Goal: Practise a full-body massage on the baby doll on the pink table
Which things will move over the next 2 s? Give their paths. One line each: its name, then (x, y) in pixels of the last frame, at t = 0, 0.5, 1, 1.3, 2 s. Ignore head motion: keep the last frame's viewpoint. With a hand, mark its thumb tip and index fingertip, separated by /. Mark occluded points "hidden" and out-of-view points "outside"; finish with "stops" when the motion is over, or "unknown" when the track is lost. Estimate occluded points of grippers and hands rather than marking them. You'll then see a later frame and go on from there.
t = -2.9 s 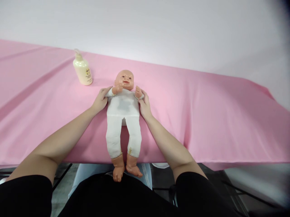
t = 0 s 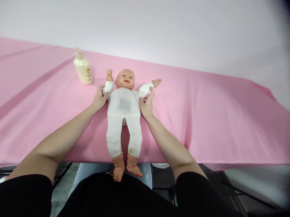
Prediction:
right hand: (140, 96)/(150, 86) (139, 97)/(144, 85) (138, 97)/(136, 90) unknown

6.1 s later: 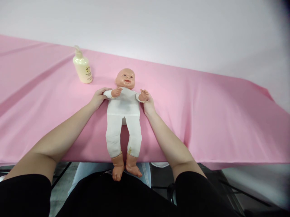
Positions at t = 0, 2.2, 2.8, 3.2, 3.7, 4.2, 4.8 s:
left hand: (109, 99)/(112, 91) (108, 97)/(111, 92) (109, 92)/(109, 90) (109, 92)/(109, 91) (109, 97)/(111, 90) (110, 98)/(111, 92) (109, 90)/(108, 89)

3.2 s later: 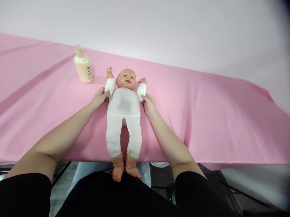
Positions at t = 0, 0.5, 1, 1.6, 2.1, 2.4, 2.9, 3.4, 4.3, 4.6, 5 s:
left hand: (110, 92)/(110, 90) (110, 96)/(111, 90) (110, 97)/(112, 91) (110, 90)/(109, 89) (110, 90)/(109, 90) (110, 91)/(110, 88) (108, 98)/(111, 93) (110, 93)/(109, 90) (111, 92)/(110, 89) (109, 99)/(111, 92) (111, 96)/(111, 92)

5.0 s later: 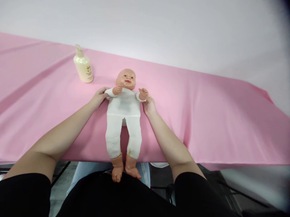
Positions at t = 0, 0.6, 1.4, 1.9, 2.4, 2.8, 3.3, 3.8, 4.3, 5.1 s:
left hand: (111, 96)/(111, 92) (111, 90)/(110, 91) (112, 93)/(110, 91) (110, 97)/(112, 92) (110, 91)/(111, 90) (111, 90)/(110, 91) (110, 90)/(111, 91) (111, 90)/(110, 91) (111, 96)/(111, 91) (111, 90)/(110, 91)

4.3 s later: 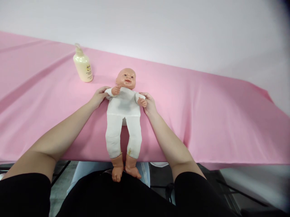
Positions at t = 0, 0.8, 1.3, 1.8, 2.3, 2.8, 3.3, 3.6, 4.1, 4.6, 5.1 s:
left hand: (111, 95)/(111, 91) (111, 89)/(110, 90) (111, 89)/(110, 90) (111, 89)/(110, 90) (110, 97)/(112, 92) (111, 96)/(112, 92) (111, 91)/(111, 91) (111, 90)/(111, 91) (111, 91)/(111, 91) (110, 96)/(112, 91) (111, 96)/(113, 91)

